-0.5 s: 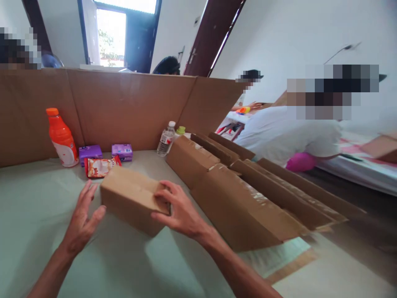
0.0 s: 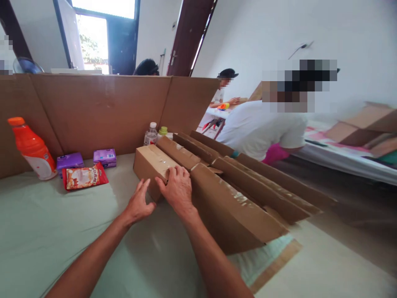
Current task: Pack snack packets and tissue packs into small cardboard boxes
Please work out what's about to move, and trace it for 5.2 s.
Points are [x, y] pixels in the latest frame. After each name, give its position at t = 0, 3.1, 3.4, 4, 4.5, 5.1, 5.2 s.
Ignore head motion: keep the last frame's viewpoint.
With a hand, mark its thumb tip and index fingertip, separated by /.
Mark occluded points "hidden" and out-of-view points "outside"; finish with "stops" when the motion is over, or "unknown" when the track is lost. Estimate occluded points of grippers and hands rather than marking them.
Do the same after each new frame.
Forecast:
small taped cardboard box: hidden [66, 263] [79, 257] outside outside [26, 278] [33, 273]
red and white snack packet: [84, 177] [81, 185] [83, 188] outside outside outside outside
left hand: [154, 205]/[150, 179] outside outside outside outside outside outside
right hand: [158, 177]/[167, 171] [93, 181]/[89, 176] [93, 183]/[97, 184] [19, 257]/[30, 263] [49, 251]/[48, 255] [65, 281]/[71, 253] [67, 278]/[70, 253]

